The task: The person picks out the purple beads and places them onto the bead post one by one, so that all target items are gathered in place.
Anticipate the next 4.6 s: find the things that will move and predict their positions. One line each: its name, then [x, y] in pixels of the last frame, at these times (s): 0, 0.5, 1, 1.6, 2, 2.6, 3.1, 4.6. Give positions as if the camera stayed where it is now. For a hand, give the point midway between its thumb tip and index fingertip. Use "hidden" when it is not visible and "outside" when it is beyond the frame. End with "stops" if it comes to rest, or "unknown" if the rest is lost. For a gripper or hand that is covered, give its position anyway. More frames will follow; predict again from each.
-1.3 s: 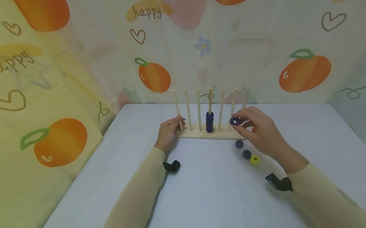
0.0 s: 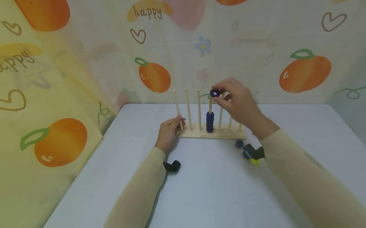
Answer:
purple bead: [215, 93] [212, 89] [212, 88] [211, 90] [211, 91] [210, 110] stops
right hand: [209, 95] [207, 90] [206, 89] [206, 91] [205, 93] [205, 93] [208, 96] [239, 107]

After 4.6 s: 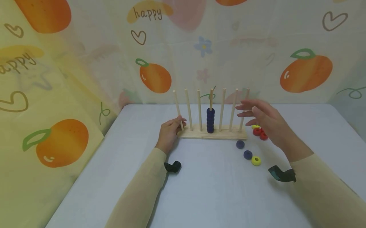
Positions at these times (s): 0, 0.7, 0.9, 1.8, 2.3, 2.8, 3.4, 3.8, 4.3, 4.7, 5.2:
purple bead: [248, 155] [248, 155] [248, 155] [247, 152] [248, 148] [249, 146] [251, 146] [252, 145] [252, 144] [252, 140] [250, 139]
right hand: [239, 107] [245, 124] [244, 129] [242, 147] [243, 147] [244, 147] [244, 146] [245, 146] [244, 145] [245, 141] [243, 140]

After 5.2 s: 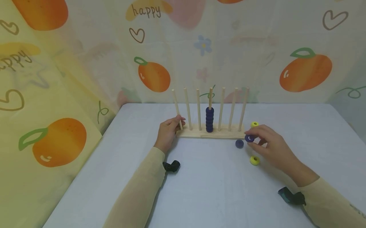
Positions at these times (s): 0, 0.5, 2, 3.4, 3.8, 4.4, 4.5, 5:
purple bead: [249, 138] [247, 136] [230, 109] [211, 90] [210, 89] [210, 91] [210, 91] [210, 106]
right hand: [242, 140] [241, 138] [223, 111] [206, 91] [205, 90] [204, 92] stops

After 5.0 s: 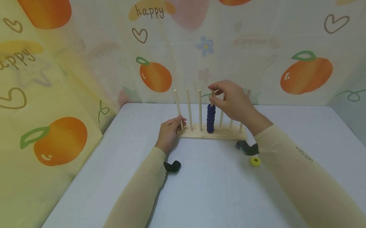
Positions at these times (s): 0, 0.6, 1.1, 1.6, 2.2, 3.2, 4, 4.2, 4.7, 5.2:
right hand: [206, 94] [209, 95] [217, 96] [226, 96] [235, 105] [235, 143] stops

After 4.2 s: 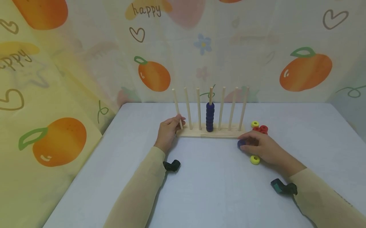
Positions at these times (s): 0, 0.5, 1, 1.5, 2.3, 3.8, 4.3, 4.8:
purple bead: [241, 144] [241, 144] [241, 142] [240, 140] [238, 137] [221, 102] [215, 92] [211, 89]
right hand: [235, 144] [235, 143] [235, 143] [233, 141] [231, 138] [216, 103] [210, 93] [206, 90]

